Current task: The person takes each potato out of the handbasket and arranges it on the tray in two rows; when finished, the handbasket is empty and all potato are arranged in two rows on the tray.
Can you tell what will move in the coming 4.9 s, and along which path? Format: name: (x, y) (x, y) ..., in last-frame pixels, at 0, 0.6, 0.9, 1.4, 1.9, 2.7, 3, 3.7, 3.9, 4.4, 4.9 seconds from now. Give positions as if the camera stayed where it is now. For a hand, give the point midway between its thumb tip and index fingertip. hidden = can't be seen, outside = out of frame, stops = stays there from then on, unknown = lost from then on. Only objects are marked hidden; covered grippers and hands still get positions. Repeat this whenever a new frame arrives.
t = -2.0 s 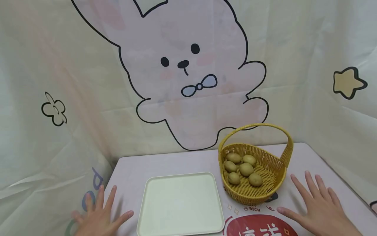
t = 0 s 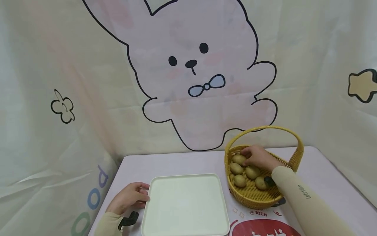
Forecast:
yellow-brown potato: (239, 160) (239, 160) (239, 160) (243, 159) (242, 173) (182, 185) (169, 187) (165, 188) stops
right hand: (245, 160) (244, 161) (243, 160) (248, 159) (247, 173) (185, 187) (171, 188) (168, 189) (167, 189) (171, 186) (214, 189)

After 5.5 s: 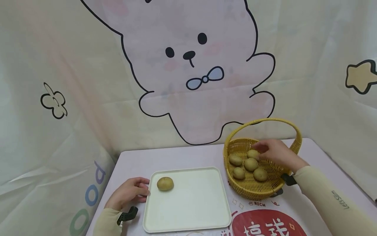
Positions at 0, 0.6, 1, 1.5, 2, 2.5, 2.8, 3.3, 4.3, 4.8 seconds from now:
yellow-brown potato: (254, 155) (254, 155) (253, 155) (252, 155) (251, 150) (239, 168) (218, 173) (189, 180) (186, 181) (185, 181)
right hand: (258, 153) (260, 155) (259, 155) (256, 156) (255, 151) (242, 168) (221, 174) (191, 181) (188, 182) (187, 182)

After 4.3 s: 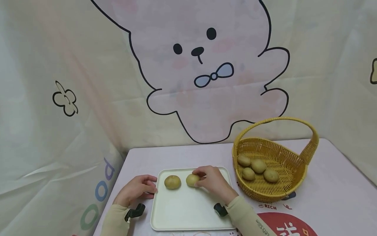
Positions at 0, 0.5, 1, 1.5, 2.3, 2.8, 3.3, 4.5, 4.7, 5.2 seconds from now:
yellow-brown potato: (259, 167) (259, 167) (259, 167) (259, 167) (259, 167) (259, 167) (259, 166) (220, 178) (214, 178) (212, 179)
right hand: (195, 181) (195, 181) (200, 181) (254, 170) (264, 162) (263, 166) (262, 166) (223, 178) (217, 178) (215, 178)

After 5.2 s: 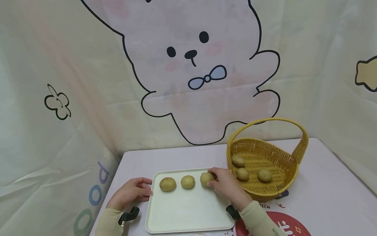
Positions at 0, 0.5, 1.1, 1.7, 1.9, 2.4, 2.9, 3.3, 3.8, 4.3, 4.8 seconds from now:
yellow-brown potato: (265, 175) (265, 175) (265, 175) (265, 175) (265, 175) (265, 175) (265, 174) (265, 174) (264, 174) (262, 172) (237, 171)
right hand: (210, 179) (212, 178) (212, 178) (223, 179) (246, 175) (269, 171) (269, 170) (267, 172) (266, 174) (262, 171) (239, 170)

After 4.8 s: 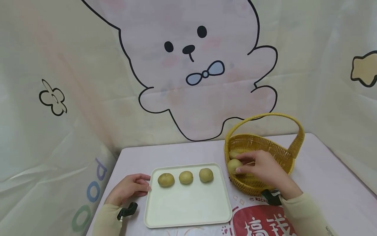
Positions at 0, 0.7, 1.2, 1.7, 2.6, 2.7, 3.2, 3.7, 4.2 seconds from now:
yellow-brown potato: (235, 167) (185, 190) (167, 203) (165, 204) stops
right hand: (237, 165) (185, 191) (167, 204) (165, 206) (164, 205) (165, 205) (179, 193) (239, 162) (244, 154)

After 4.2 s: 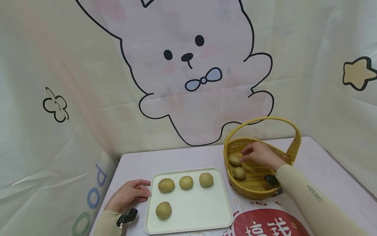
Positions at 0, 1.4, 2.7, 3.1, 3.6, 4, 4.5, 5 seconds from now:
yellow-brown potato: (235, 161) (240, 156) (193, 197) (187, 204) stops
right hand: (244, 158) (243, 157) (196, 200) (190, 207) (188, 209) (188, 209) (190, 206) (211, 193)

